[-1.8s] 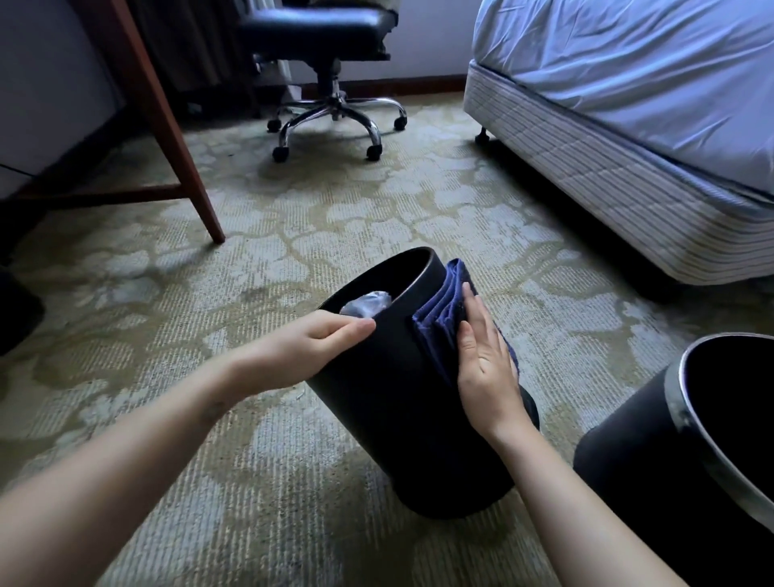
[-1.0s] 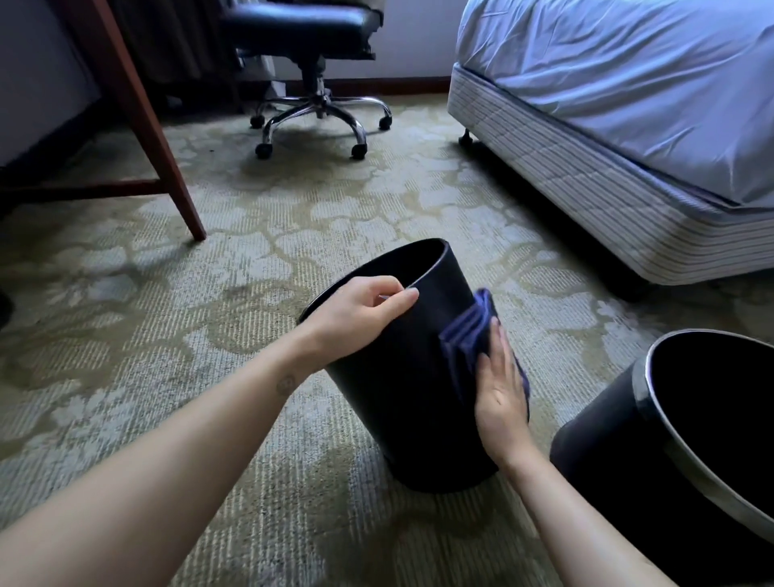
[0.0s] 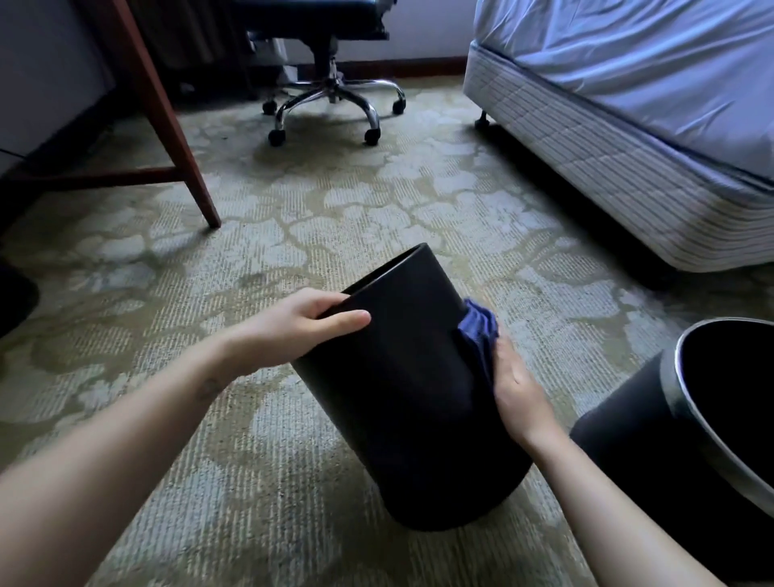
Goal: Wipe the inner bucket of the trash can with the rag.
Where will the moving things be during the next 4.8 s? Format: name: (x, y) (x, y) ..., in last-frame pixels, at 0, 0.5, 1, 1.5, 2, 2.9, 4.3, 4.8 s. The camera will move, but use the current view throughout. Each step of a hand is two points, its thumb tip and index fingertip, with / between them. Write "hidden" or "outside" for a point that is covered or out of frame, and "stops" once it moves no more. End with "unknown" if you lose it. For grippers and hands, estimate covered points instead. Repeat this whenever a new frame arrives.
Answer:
plain black inner bucket: (411, 387) (415, 396) (380, 344) (426, 377) (421, 251) (448, 214) (452, 378) (429, 411)
dark blue rag: (480, 333) (444, 276) (456, 359) (523, 377) (533, 336) (760, 317) (535, 386) (521, 401)
left hand: (370, 318)/(378, 336) (410, 264)/(426, 285) (391, 256)/(374, 296) (430, 284)/(425, 296) (442, 67)/(390, 128) outside/(398, 31) (514, 336)/(455, 338) (417, 463)/(381, 433)
right hand: (495, 339)/(486, 320) (426, 318)/(430, 258) (431, 401)/(434, 347) (527, 360)/(511, 374) (563, 323)/(479, 327) (772, 343)/(652, 266) (563, 349)/(512, 342) (507, 360)/(503, 354)

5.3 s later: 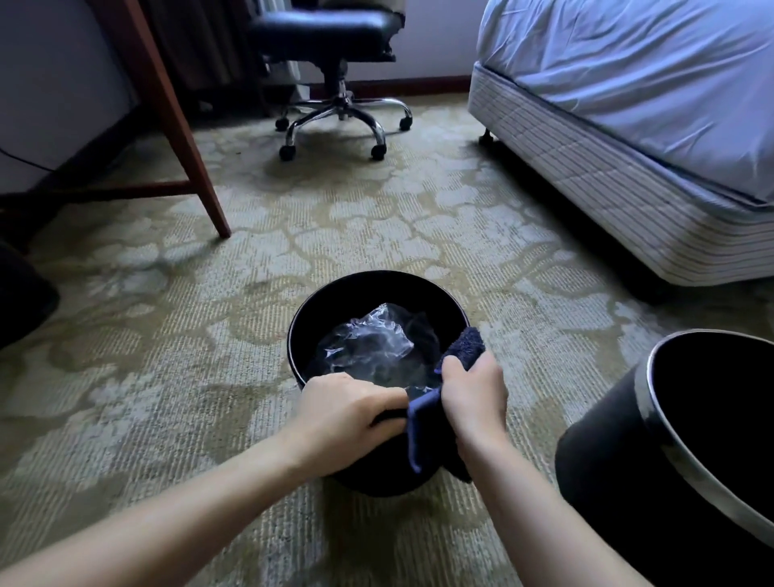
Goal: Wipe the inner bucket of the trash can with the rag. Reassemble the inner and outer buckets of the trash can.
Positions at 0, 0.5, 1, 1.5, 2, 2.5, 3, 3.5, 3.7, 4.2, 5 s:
plain black inner bucket: (380, 375) (370, 361) (366, 369) (418, 393) (413, 378) (418, 384) (428, 407) (432, 425) (448, 422) (482, 473) (482, 473)
dark blue rag: (440, 405) (427, 285) (459, 327) (505, 434) (408, 285) (493, 339) (469, 483) (585, 568) outside outside outside
left hand: (409, 420)/(391, 408) (405, 417)/(379, 413) (369, 420)/(356, 411) (351, 379)/(363, 328) (328, 349)/(364, 309) (342, 344)/(360, 341) (352, 348)/(372, 344) (367, 431)/(376, 417) (384, 420)/(391, 413) outside/(561, 515) (599, 556)/(568, 492)
right hand: (450, 361)/(455, 354) (426, 291)/(409, 289) (447, 304)/(432, 296) (518, 380)/(528, 365) (410, 296)/(406, 288) (463, 313)/(459, 303) (490, 441)/(494, 434) (591, 503)/(577, 493) (562, 554)/(559, 546) outside/(566, 577) outside

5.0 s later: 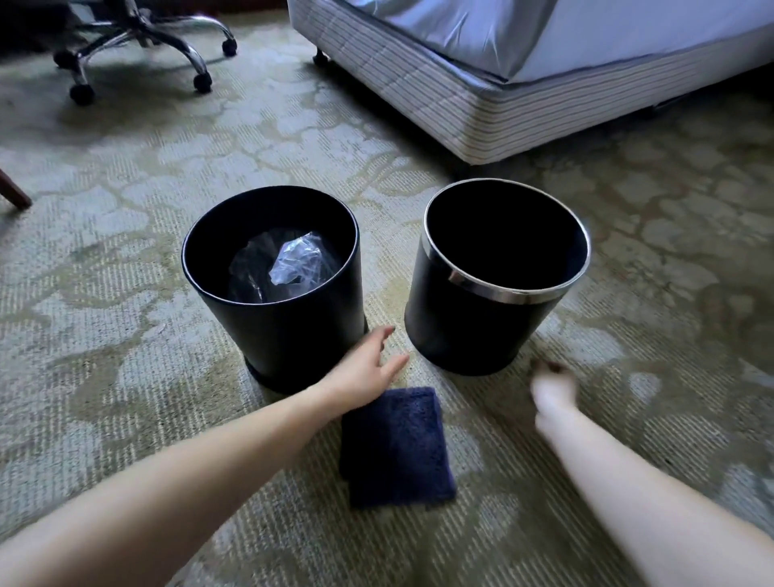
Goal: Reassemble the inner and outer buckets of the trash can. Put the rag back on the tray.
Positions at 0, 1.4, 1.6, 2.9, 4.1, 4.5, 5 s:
black outer bucket with silver rim: (490, 276) hidden (236, 93) (277, 276) (284, 284) stops

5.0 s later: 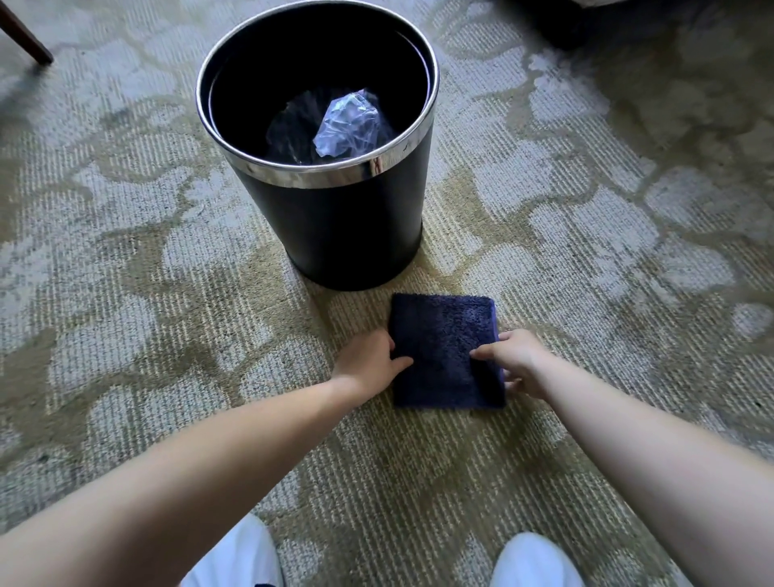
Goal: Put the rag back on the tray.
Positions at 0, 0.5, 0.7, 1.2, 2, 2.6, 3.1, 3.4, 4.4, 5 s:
dark blue rag: (445, 351) (444, 341) (442, 336) (441, 335) (474, 302) (750, 17) hidden hidden hidden hidden
left hand: (412, 356)/(389, 346) (406, 311)/(400, 307) (397, 312)/(389, 295) (412, 302)/(399, 293) (452, 286)/(447, 277) outside/(579, 23) unknown
right hand: (473, 357)/(473, 351) (483, 323)/(481, 319) (487, 330)/(485, 318) (465, 318)/(477, 318) (506, 280)/(509, 269) outside unknown

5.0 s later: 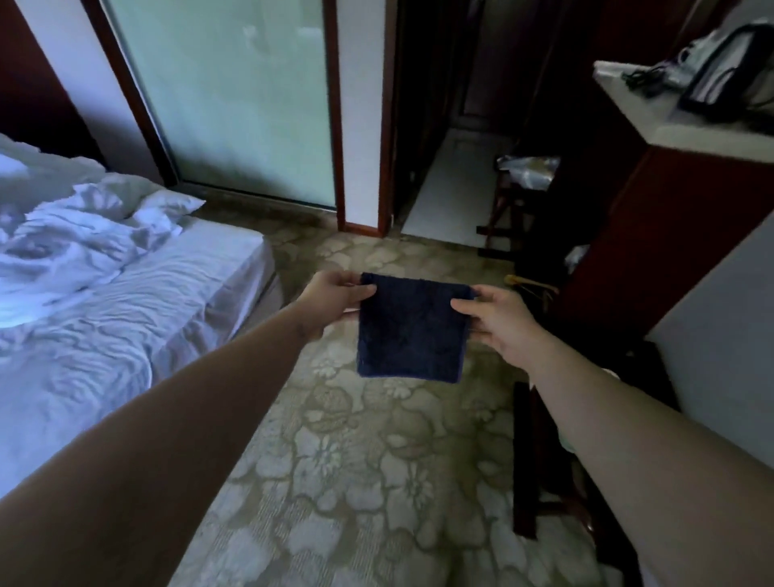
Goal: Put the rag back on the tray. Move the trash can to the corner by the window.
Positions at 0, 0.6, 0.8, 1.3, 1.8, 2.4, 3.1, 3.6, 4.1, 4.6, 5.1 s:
dark blue rag: (414, 327) (592, 335) (610, 338) (610, 342) (614, 395) (597, 418) (597, 416) (597, 416) hidden hidden hidden
left hand: (372, 290)/(374, 289) (561, 296)/(559, 295) (582, 301)/(578, 300) (591, 310)/(589, 311) (603, 362)/(600, 362) (587, 389)/(587, 388) (578, 350)/(569, 345) (507, 255)/(496, 250) (349, 242)/(341, 238) (149, 310)/(134, 309) outside
right hand: (451, 304)/(451, 294) (634, 327)/(636, 319) (651, 334)/(651, 327) (646, 340)/(649, 337) (649, 399)/(664, 402) (628, 433)/(636, 427) (639, 392)/(641, 388) (588, 283)/(584, 276) (448, 244)/(442, 234) (277, 272)/(269, 259) (130, 365)/(102, 349)

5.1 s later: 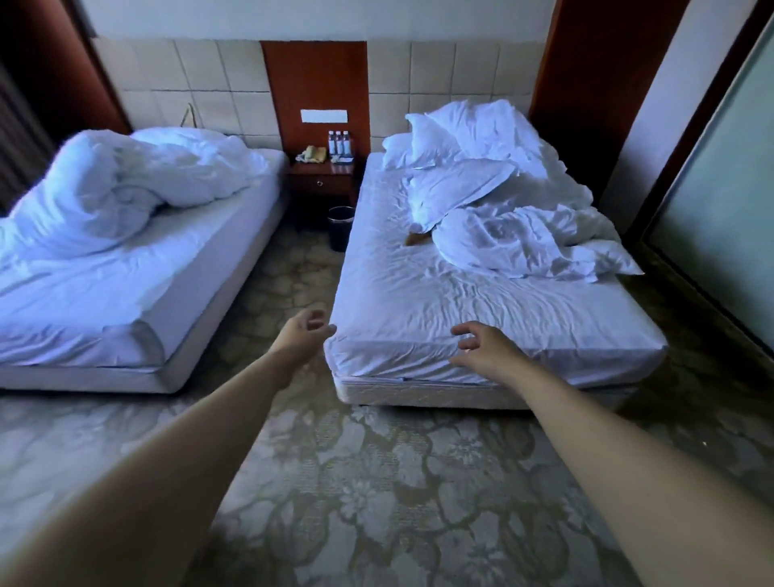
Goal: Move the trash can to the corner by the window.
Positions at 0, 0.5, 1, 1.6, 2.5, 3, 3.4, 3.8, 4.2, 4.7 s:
plain black inner bucket: hidden (125, 532) (125, 532) (125, 532) (125, 532) (126, 533) (129, 534) (86, 519) outside outside
black outer bucket with silver rim: hidden (139, 539) (139, 539) (139, 539) (139, 539) (143, 539) (146, 539) (107, 524) outside outside
left hand: (332, 326)/(324, 314) (92, 387)/(78, 382) outside outside (28, 553)/(20, 560) (76, 567)/(80, 568) (71, 572)/(87, 566) (22, 562)/(38, 553) outside outside
right hand: (447, 358)/(449, 331) (238, 367)/(238, 340) outside outside (116, 493)/(130, 477) (154, 503)/(160, 491) (161, 503)/(163, 502) (123, 487)/(127, 486) (24, 423)/(22, 427) outside

